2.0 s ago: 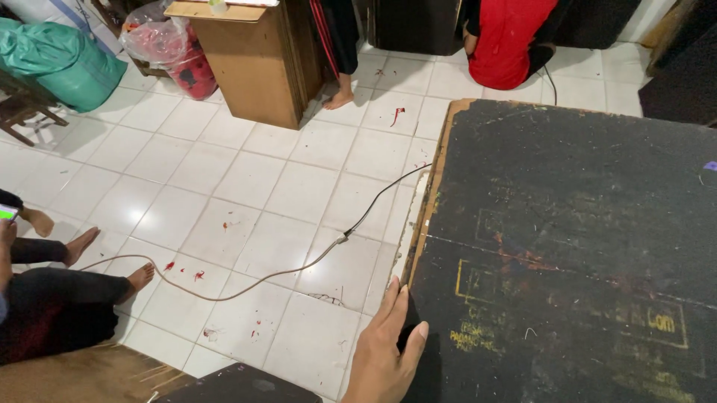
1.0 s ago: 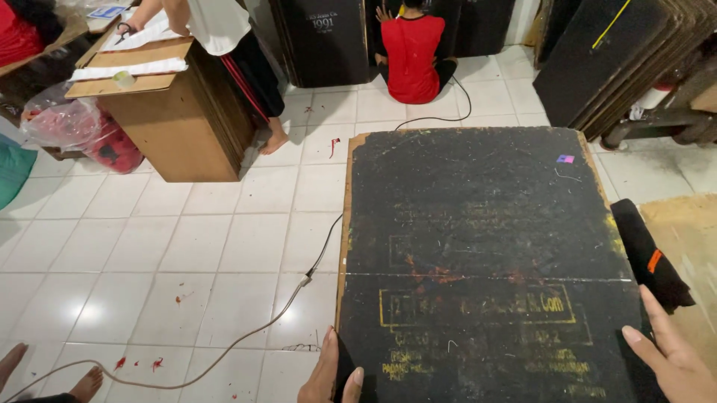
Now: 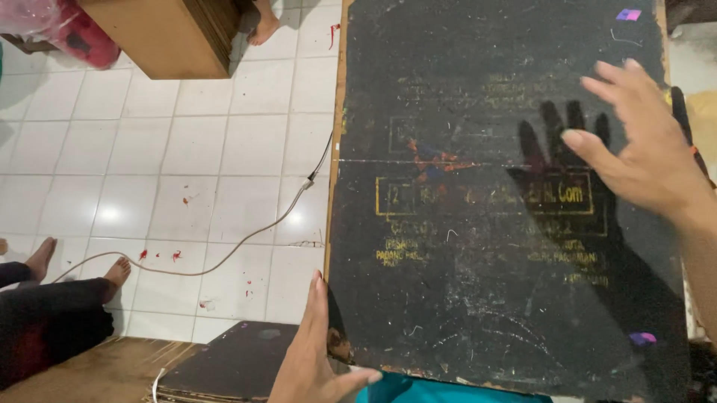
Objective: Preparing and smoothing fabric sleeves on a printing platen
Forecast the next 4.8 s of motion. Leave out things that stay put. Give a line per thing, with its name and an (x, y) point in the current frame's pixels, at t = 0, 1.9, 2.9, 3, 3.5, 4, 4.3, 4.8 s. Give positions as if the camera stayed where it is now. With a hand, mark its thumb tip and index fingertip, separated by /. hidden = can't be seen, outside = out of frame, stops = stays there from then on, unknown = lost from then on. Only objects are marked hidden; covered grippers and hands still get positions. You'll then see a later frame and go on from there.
left hand: (380, 368)/(319, 277) (355, 313)/(306, 261) (550, 202)/(528, 169) (547, 197)/(526, 169) (561, 193)/(533, 158) (560, 197)/(528, 155) (562, 198)/(532, 156) (554, 196)/(526, 151)
right hand: (574, 130)/(592, 76) (638, 261)/(687, 197) outside/(703, 257) (671, 292)/(669, 280) (618, 312)/(609, 307) (622, 306)/(623, 303) (626, 296)/(633, 308) (660, 276)/(653, 281)

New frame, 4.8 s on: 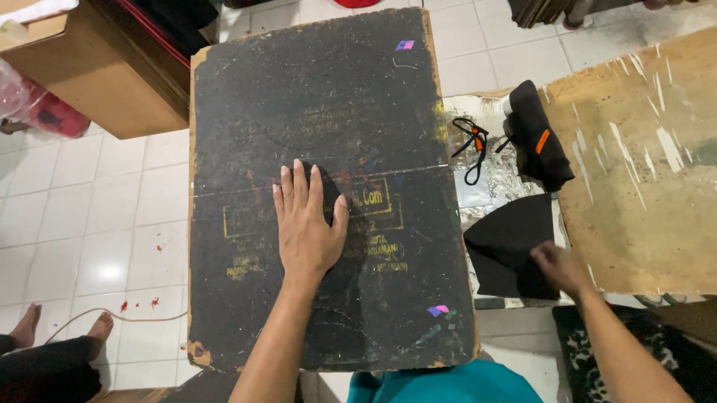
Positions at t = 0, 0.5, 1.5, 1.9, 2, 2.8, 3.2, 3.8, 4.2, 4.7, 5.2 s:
black fabric sleeve piece: (511, 241) (509, 178) (211, 287) (116, 206) (90, 190) (250, 9) (279, 75) (307, 100) (300, 98) (291, 92) (313, 100)
left hand: (341, 199)/(314, 167) (294, 218)/(299, 187) (258, 286)/(263, 276) (107, 229)/(101, 237) (61, 208)/(56, 200) (39, 6)/(52, 9) (192, 125)/(201, 119) (202, 88)/(188, 76) (190, 91)/(190, 104) (216, 151)/(213, 142) (212, 162)/(214, 167)
right hand: (533, 252)/(533, 257) (565, 167)/(577, 167) (319, 257)/(330, 267) unknown

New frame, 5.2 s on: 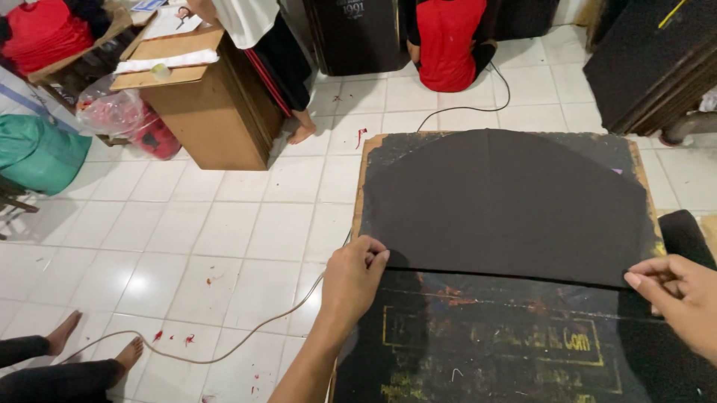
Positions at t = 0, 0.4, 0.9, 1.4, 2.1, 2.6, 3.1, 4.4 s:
black fabric sleeve piece: (499, 207) (493, 210) (486, 224) (497, 223) stops
left hand: (385, 253)/(383, 258) (382, 260)/(379, 265) (380, 271)/(375, 277) (381, 273)/(376, 277) (437, 229)/(439, 207) (456, 288)/(474, 253) (463, 321)/(474, 277) (396, 319)/(382, 273)
right hand: (631, 277)/(634, 274) (634, 289)/(634, 294) (634, 307)/(633, 309) (635, 314)/(641, 310) (537, 219)/(529, 194) (505, 311)/(472, 271) (682, 226)/(707, 197) (467, 377)/(437, 331)

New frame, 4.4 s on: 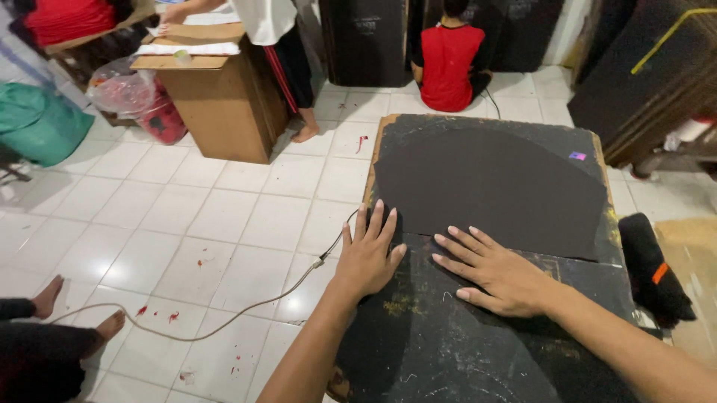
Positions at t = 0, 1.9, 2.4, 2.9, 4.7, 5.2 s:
black platen board with hexagon mark: hidden outside outside outside (496, 234) (485, 236)
left hand: (403, 248)/(393, 214) outside outside outside (371, 365)/(353, 328) (358, 354)/(340, 326)

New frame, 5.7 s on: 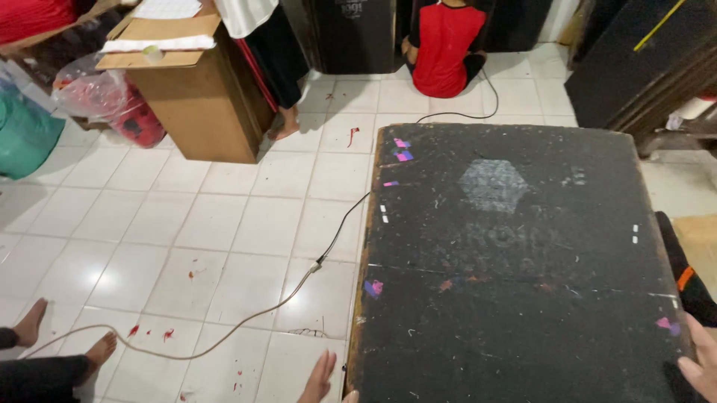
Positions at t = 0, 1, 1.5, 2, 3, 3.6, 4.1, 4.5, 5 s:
black platen board with hexagon mark: (515, 280) (531, 283) stops
left hand: (361, 390)/(324, 343) (547, 268)/(524, 216) (535, 257)/(529, 243) (531, 253)/(525, 247) (481, 267)/(450, 212) (426, 243)/(404, 205) (386, 214)/(381, 214) (426, 272)/(427, 231) (436, 217)/(411, 176)
right hand: (663, 348)/(671, 307) (676, 349)/(687, 313) (682, 351)/(692, 315) (681, 353)/(690, 314) (672, 352)/(696, 319) (678, 357)/(693, 321) (671, 353)/(694, 319) stops

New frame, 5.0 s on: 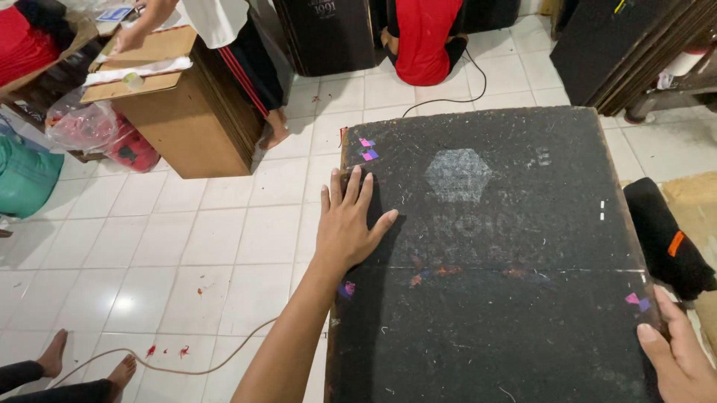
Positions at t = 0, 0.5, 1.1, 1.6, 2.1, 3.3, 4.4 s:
black platen board with hexagon mark: (487, 270) (487, 270) (487, 270) (487, 270) (487, 270) (496, 287) (479, 272)
left hand: (394, 215)/(368, 177) (384, 210)/(374, 190) (348, 217)/(340, 211) outside/(642, 344) outside (546, 327)/(530, 270) (508, 124)/(472, 118)
right hand: (637, 324)/(661, 289) (639, 325)/(660, 289) (645, 330)/(655, 291) (656, 331)/(654, 291) (652, 330)/(656, 289) (660, 346)/(662, 297) (667, 402)/(670, 351)

